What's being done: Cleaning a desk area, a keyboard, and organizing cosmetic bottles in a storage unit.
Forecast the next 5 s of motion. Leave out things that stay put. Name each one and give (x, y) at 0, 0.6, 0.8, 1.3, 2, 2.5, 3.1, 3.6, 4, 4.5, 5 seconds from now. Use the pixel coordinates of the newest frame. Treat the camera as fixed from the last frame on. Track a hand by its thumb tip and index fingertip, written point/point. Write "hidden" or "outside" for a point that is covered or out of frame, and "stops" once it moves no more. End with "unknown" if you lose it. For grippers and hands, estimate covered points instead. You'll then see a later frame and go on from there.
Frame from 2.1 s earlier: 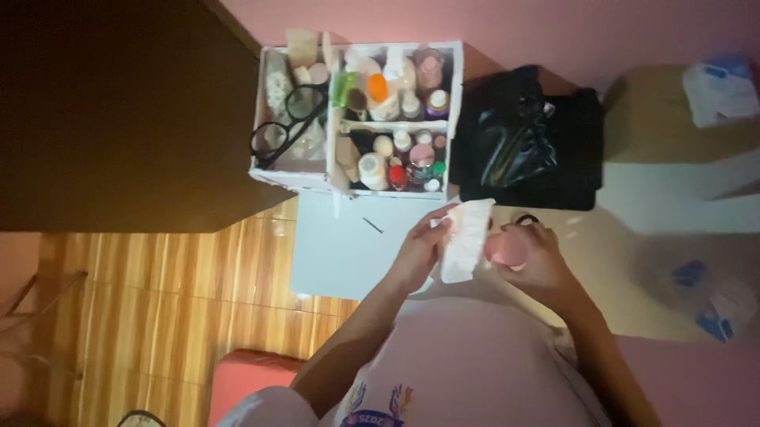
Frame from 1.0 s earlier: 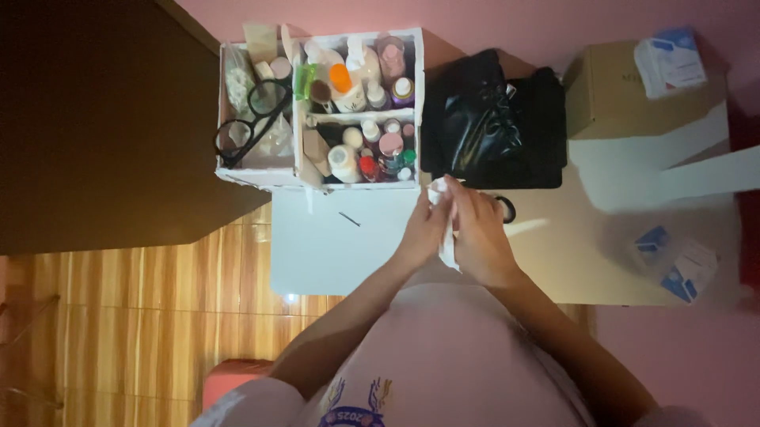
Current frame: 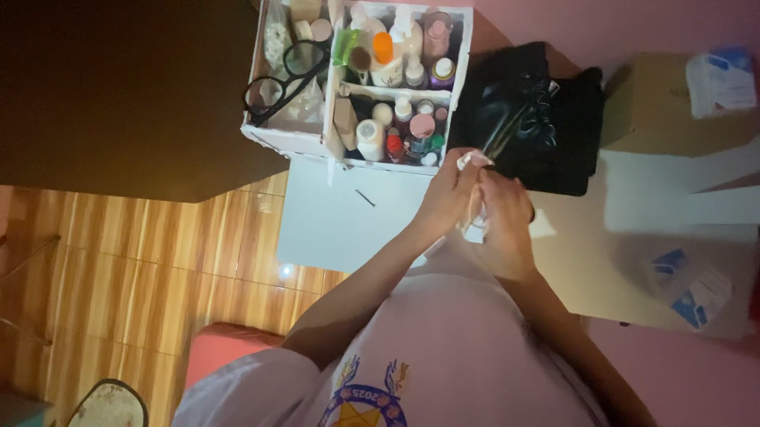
white wipe: (475, 202) (500, 188) (498, 176) (510, 163) (518, 164) (513, 166) (344, 147) (271, 145) (284, 137) (290, 138) (349, 170)
pink jar: (492, 190) (516, 185) (515, 188) (517, 185) (531, 172) (528, 172) (398, 102) (301, 105) (299, 115) (299, 119) (306, 120)
left hand: (476, 157)/(477, 156) (521, 166)/(490, 118) (520, 178)/(478, 111) (501, 182)/(512, 154) (503, 186)/(520, 157) (501, 178)/(518, 146) (317, 150)/(314, 124) (253, 109)/(223, 84) (261, 108)/(254, 100) (265, 107)/(257, 85) (340, 176)/(342, 141)
right hand: (449, 229)/(475, 173) (503, 196)/(503, 163) (501, 198)/(500, 172) (535, 170)/(513, 155) (557, 164)/(532, 162) (526, 175)/(521, 146) (399, 134)/(406, 68) (309, 129)/(305, 94) (312, 125)/(302, 93) (322, 134)/(302, 100) (410, 171)/(394, 158)

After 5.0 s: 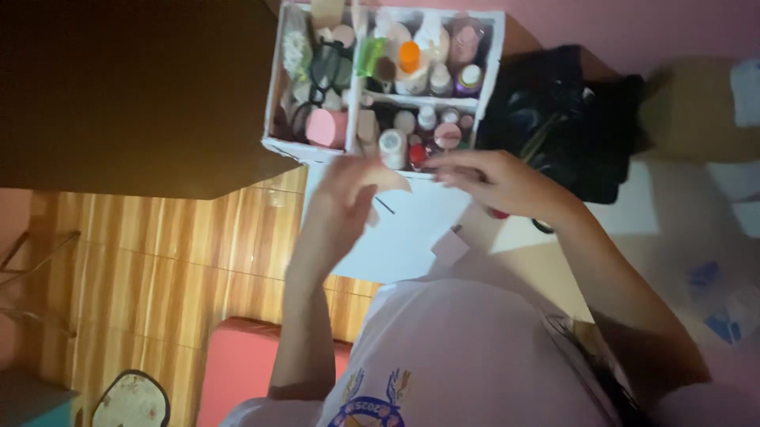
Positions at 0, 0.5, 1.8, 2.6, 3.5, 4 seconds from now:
white wipe: (380, 184) (386, 225) (421, 232) (379, 234) (420, 228) (422, 225)
black bobby pin: (385, 205) (385, 205) hidden (385, 205) (486, 112) hidden
left hand: (371, 190)/(373, 153) (383, 212)/(386, 197) (408, 215)/(410, 206) (381, 211)/(376, 201) (416, 200)/(415, 187) (423, 203)/(422, 192)
right hand: (443, 184)/(425, 170) (505, 219)/(497, 211) (379, 172)/(377, 162) (503, 196)/(497, 186) (493, 117)/(498, 110) (495, 136)/(495, 129)

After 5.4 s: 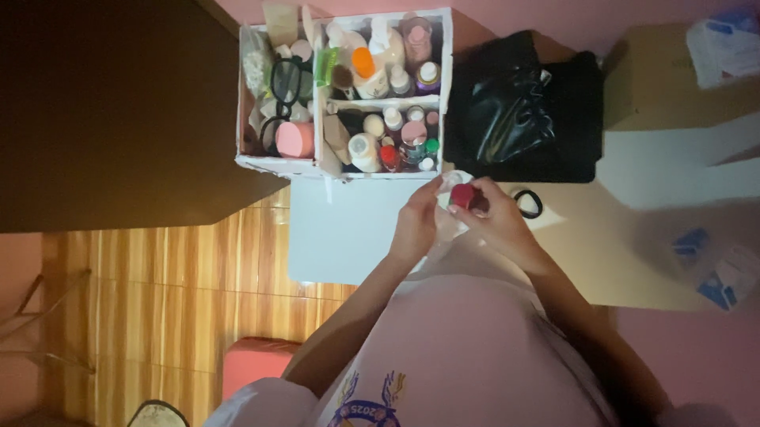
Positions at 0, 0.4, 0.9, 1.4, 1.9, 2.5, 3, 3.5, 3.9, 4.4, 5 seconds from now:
white wipe: (449, 208) (457, 222) (456, 226) (437, 228) (436, 205) (413, 201) (395, 222) (396, 220) (405, 221) (435, 210) (438, 208)
small red-capped bottle: (465, 197) (455, 206) (463, 188) (453, 198) (458, 191) (471, 187) (405, 166) (401, 154) stops
black hair tie: (527, 204) (527, 204) (527, 204) (527, 204) (527, 204) (527, 204) (527, 204) (527, 204) (527, 204) (527, 199) (483, 164)
left hand: (437, 201)/(445, 180) (437, 191)/(461, 188) (448, 199)/(456, 193) (436, 196)/(447, 197) (450, 207)/(447, 188) (408, 191)/(415, 188) (387, 200)/(393, 203) (390, 199)/(398, 200) (401, 209)/(402, 204) (429, 201)/(420, 190) (431, 206)/(433, 199)
right hand: (452, 210)/(463, 191) (454, 221)/(450, 195) (459, 202)/(474, 181) (465, 208)/(461, 186) (468, 195)/(461, 183) (486, 179)/(458, 165) (408, 180)/(413, 169) (411, 187)/(404, 163) (448, 195)/(432, 172) (528, 210)/(530, 206) (488, 161)/(493, 146)

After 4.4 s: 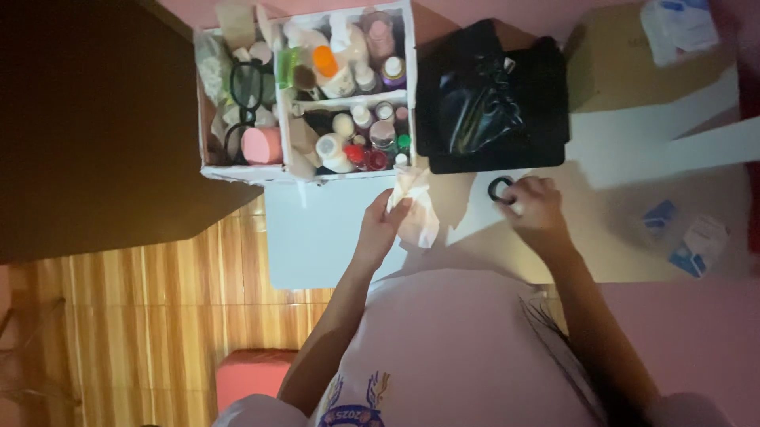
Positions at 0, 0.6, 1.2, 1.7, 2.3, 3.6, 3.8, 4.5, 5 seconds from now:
white wipe: (414, 208) (417, 206) (406, 211) (359, 191) (382, 183) (424, 165) (419, 165) (407, 155) (361, 172)
black hair tie: (502, 190) (455, 160) (365, 116) (361, 101) stops
white charger plug: (420, 238) (420, 238) (420, 238) (420, 238) (412, 210) (457, 185) (456, 198) (423, 208) (291, 92)
left hand: (407, 200)/(397, 189) (409, 204)/(411, 196) (397, 209)/(399, 201) (352, 203)/(356, 194) (376, 210)/(388, 216) (436, 192)/(445, 179) (428, 193)/(440, 187) (402, 178)/(418, 184) (341, 178)/(352, 174)
right hand: (505, 199)/(507, 195) (461, 155)/(464, 140) (380, 103)/(382, 94) (436, 214)/(440, 206) (404, 218)/(417, 183) (450, 193)/(455, 167) (444, 206)/(447, 176) (440, 224)/(430, 194) (302, 96)/(299, 56)

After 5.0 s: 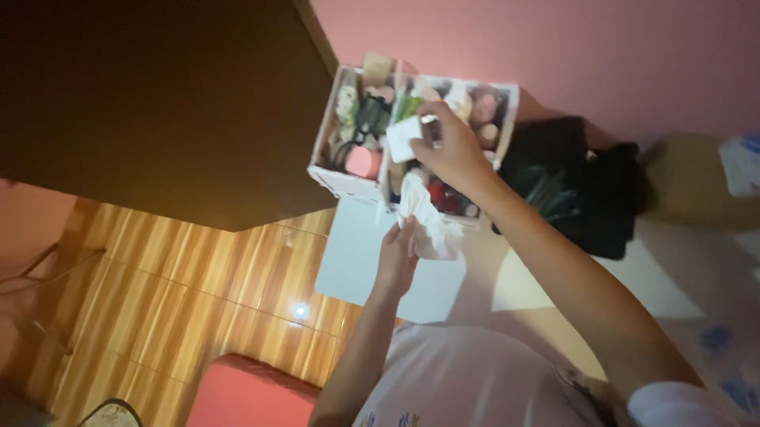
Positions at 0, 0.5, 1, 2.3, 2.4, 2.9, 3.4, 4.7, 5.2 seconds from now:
white wipe: (427, 219) (420, 220) (439, 239) (542, 214) (547, 203) (507, 270) (527, 222) (305, 145) (320, 141)
black-framed eyeglasses: (360, 128) (360, 128) (360, 128) (360, 128) (360, 128) (360, 128) (360, 128) (343, 125) (353, 121)
white charger plug: (405, 139) (375, 118) (366, 129) stops
black leather pouch: (549, 172) (549, 172) (549, 172) (637, 285) (654, 287) (654, 282) (643, 282) (672, 296) (672, 296)
black computer mouse: hidden hidden hidden hidden hidden (514, 257) (509, 273) stops
left hand: (409, 218)/(419, 218) (403, 218)/(414, 217) (427, 226)/(434, 233) (576, 203)/(545, 157) (567, 210)/(547, 160) (522, 283)/(517, 237) (540, 251)/(544, 242) (316, 134)/(316, 127) (345, 141)/(313, 111)
right hand: (411, 144)/(420, 114) (358, 143)/(373, 93) (477, 181)/(483, 163) (634, 317)/(677, 303) (657, 318)/(727, 314) (692, 269)/(721, 254) (695, 281)/(731, 267) (369, 128)/(362, 120) (423, 163)/(416, 150)

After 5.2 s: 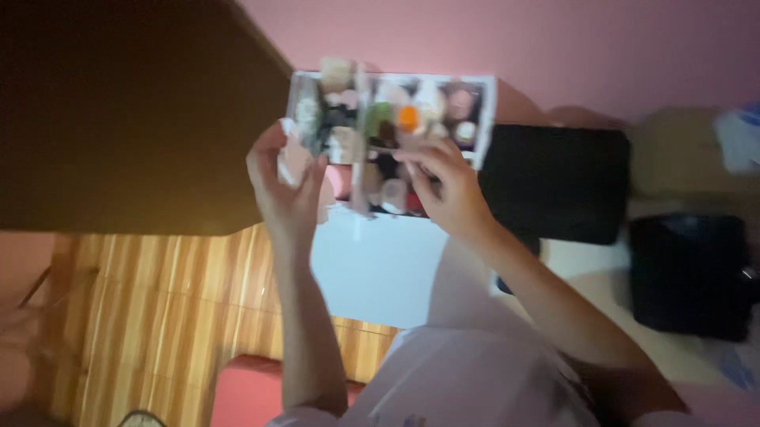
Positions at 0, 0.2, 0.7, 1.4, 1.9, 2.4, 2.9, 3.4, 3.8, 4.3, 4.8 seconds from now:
white wipe: (297, 164) (394, 195) (517, 258) (590, 115) (576, 119) (644, 150) (491, 211) (489, 185) (470, 218) (358, 327) (358, 262)
black wireless keyboard: (553, 181) (553, 181) (543, 166) (558, 165) (623, 222) (622, 236) (662, 276) (673, 269) (671, 251) (577, 241) (530, 268)
black mouse pad: (580, 192) (580, 192) (580, 192) (580, 192) (580, 192) (580, 192) (544, 173) (545, 164) (517, 175) (408, 287) (387, 292)
left hand: (324, 159)/(284, 133) (404, 195)/(390, 159) (513, 251)/(516, 223) (580, 159)/(584, 129) (593, 171)/(597, 127) (644, 205)/(677, 170) (496, 177)/(469, 159) (491, 167)/(489, 161) (473, 193)/(473, 194) (361, 297)/(355, 286) (377, 285)/(358, 266)
right hand: (411, 169)/(402, 157) (513, 193)/(511, 181) (566, 182)/(616, 172) (580, 174)/(575, 164) (653, 272)/(657, 233) (656, 286)/(665, 250) (720, 312)/(735, 280) (741, 317)/(748, 299) (743, 319)/(723, 291) (669, 258)/(630, 243) (604, 265)/(590, 264)

